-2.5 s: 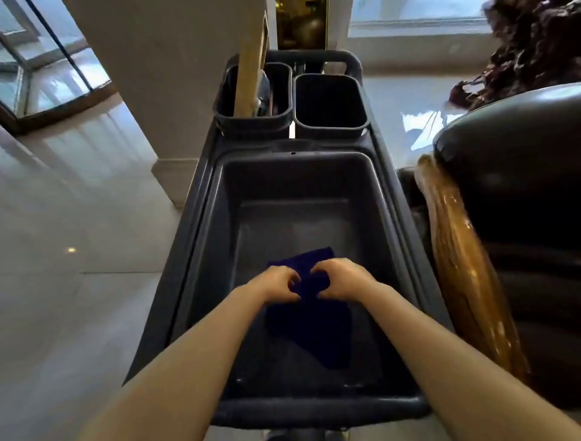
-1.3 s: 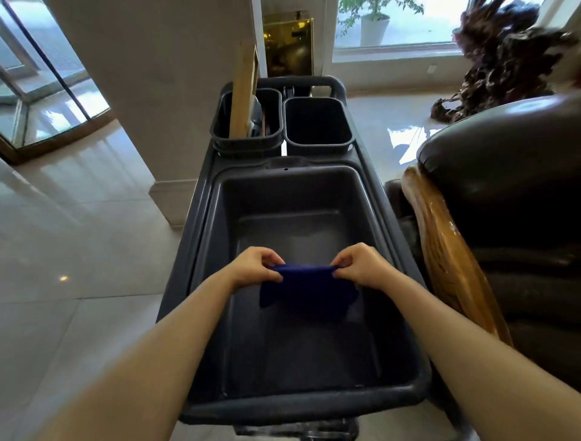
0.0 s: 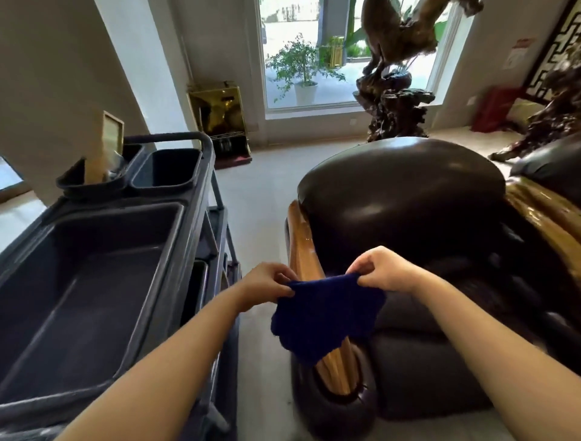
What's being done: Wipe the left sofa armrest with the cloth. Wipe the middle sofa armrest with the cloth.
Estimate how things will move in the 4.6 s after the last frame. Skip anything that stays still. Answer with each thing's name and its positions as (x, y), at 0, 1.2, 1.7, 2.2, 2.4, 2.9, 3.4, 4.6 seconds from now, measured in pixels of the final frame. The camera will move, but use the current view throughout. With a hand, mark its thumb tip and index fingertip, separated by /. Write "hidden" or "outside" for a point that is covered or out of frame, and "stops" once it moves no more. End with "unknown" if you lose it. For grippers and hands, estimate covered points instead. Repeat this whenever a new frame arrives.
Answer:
blue cloth: (325, 314) (316, 279) (311, 264) (310, 254) (310, 256) (310, 261) (311, 275) (465, 207)
left hand: (290, 293)/(299, 285) (314, 279)/(306, 266) (309, 256)/(300, 245) (306, 242)/(298, 232) (305, 244)/(298, 232) (304, 251)/(297, 237) (306, 268)/(306, 251) (446, 178)/(450, 175)
right hand: (362, 283)/(345, 282) (318, 274)/(330, 261) (311, 249)/(323, 242) (305, 234)/(309, 224) (302, 232)/(303, 223) (304, 241)/(298, 235) (322, 261)/(318, 250) (495, 183)/(491, 180)

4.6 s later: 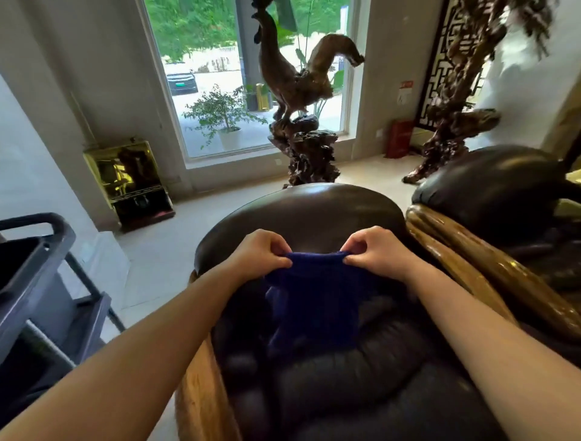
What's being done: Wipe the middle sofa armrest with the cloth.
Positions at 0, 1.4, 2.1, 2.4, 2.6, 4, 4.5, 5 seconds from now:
blue cloth: (316, 298) outside (534, 257) (485, 266) (480, 265) (442, 250) (436, 250) (444, 254)
left hand: (290, 263)/(293, 260) outside (512, 253)/(509, 252) (455, 247)/(449, 243) (461, 256)/(450, 245) (428, 235)/(418, 227) (423, 233)/(417, 224) (430, 242)/(424, 230)
right hand: (344, 263)/(340, 259) outside (534, 241)/(532, 239) (474, 240)/(469, 237) (471, 250)/(466, 238) (427, 236)/(423, 226) (426, 232)/(420, 227) (438, 242)/(430, 235)

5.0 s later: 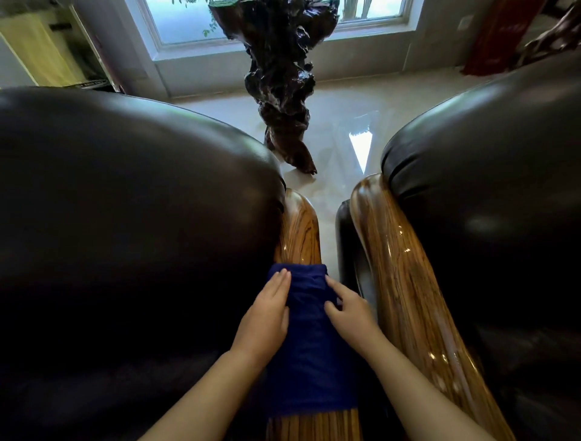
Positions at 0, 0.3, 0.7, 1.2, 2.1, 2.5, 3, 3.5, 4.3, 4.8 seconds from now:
blue cloth: (308, 344) (311, 350) (346, 317) hidden outside outside outside outside (436, 347) (402, 276)
left hand: (289, 300)/(290, 263) (284, 294)/(292, 281) (311, 294)/(322, 277) outside outside outside outside outside/(437, 415) (417, 315)/(391, 282) (392, 243)/(369, 219)
right hand: (323, 299)/(323, 272) (330, 295)/(325, 290) (405, 286)/(399, 282) unknown

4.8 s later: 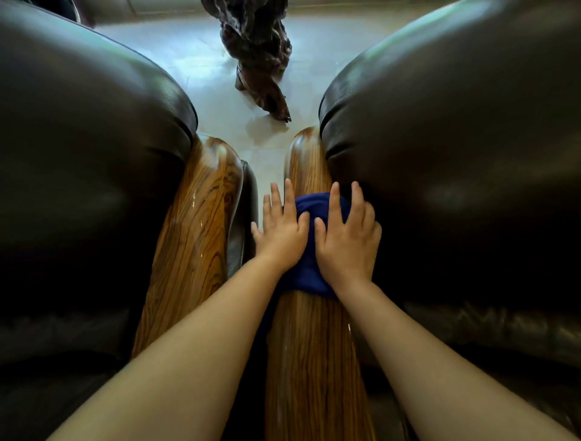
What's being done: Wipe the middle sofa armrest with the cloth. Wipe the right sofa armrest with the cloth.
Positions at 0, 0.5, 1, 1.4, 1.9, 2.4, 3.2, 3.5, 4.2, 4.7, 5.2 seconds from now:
blue cloth: (310, 250) (314, 244) (314, 248) (317, 291) hidden hidden hidden hidden hidden outside outside
left hand: (306, 211)/(285, 179) (303, 228)/(300, 203) (296, 233)/(304, 223) (290, 248)/(297, 249) unknown
right hand: (320, 218)/(340, 186) (331, 242)/(337, 211) (333, 233)/(328, 230) (348, 252)/(343, 251) unknown

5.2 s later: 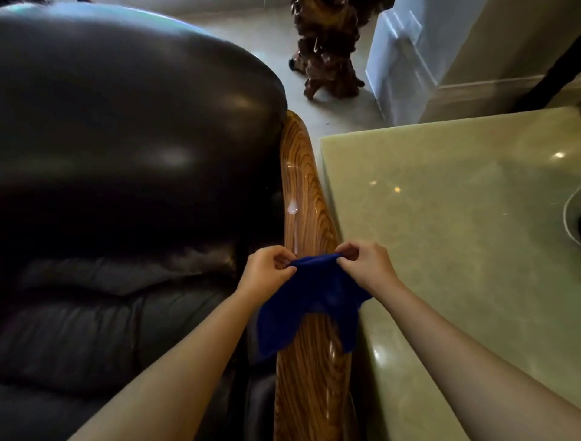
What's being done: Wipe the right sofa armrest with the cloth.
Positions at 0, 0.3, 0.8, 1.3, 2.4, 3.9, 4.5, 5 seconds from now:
blue cloth: (314, 293) (315, 291) (307, 270) (306, 210) (300, 193) (307, 176) (308, 181) (313, 190)
left hand: (295, 266)/(299, 260) (290, 258)/(283, 234) (297, 245)/(278, 223) (299, 187)/(280, 165) (294, 185)/(275, 163) (300, 169)/(308, 146) (298, 170)/(309, 149) (298, 171)/(307, 164)
right hand: (337, 260)/(332, 252) (335, 253)/(340, 232) (310, 243)/(329, 217) (305, 183)/(323, 157) (305, 175)/(327, 160) (322, 179)/(338, 159) (312, 182)/(325, 165) (327, 182)/(332, 171)

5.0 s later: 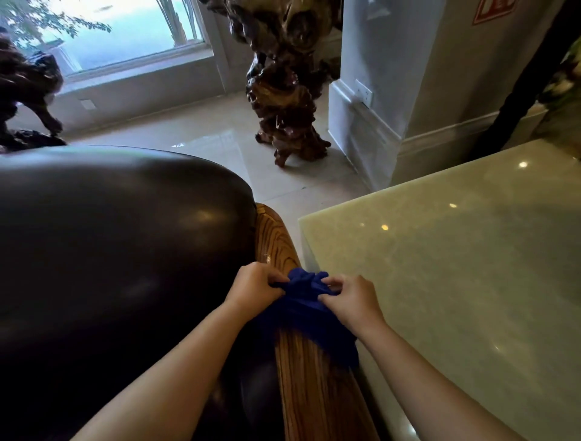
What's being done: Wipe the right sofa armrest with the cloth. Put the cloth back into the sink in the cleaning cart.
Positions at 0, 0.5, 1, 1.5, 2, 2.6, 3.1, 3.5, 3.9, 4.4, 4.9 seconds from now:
blue cloth: (304, 309) (233, 242) hidden hidden hidden hidden hidden hidden hidden hidden hidden
left hand: (281, 289)/(290, 277) (159, 240)/(156, 206) unknown
right hand: (319, 296)/(321, 278) (288, 214)/(268, 168) unknown

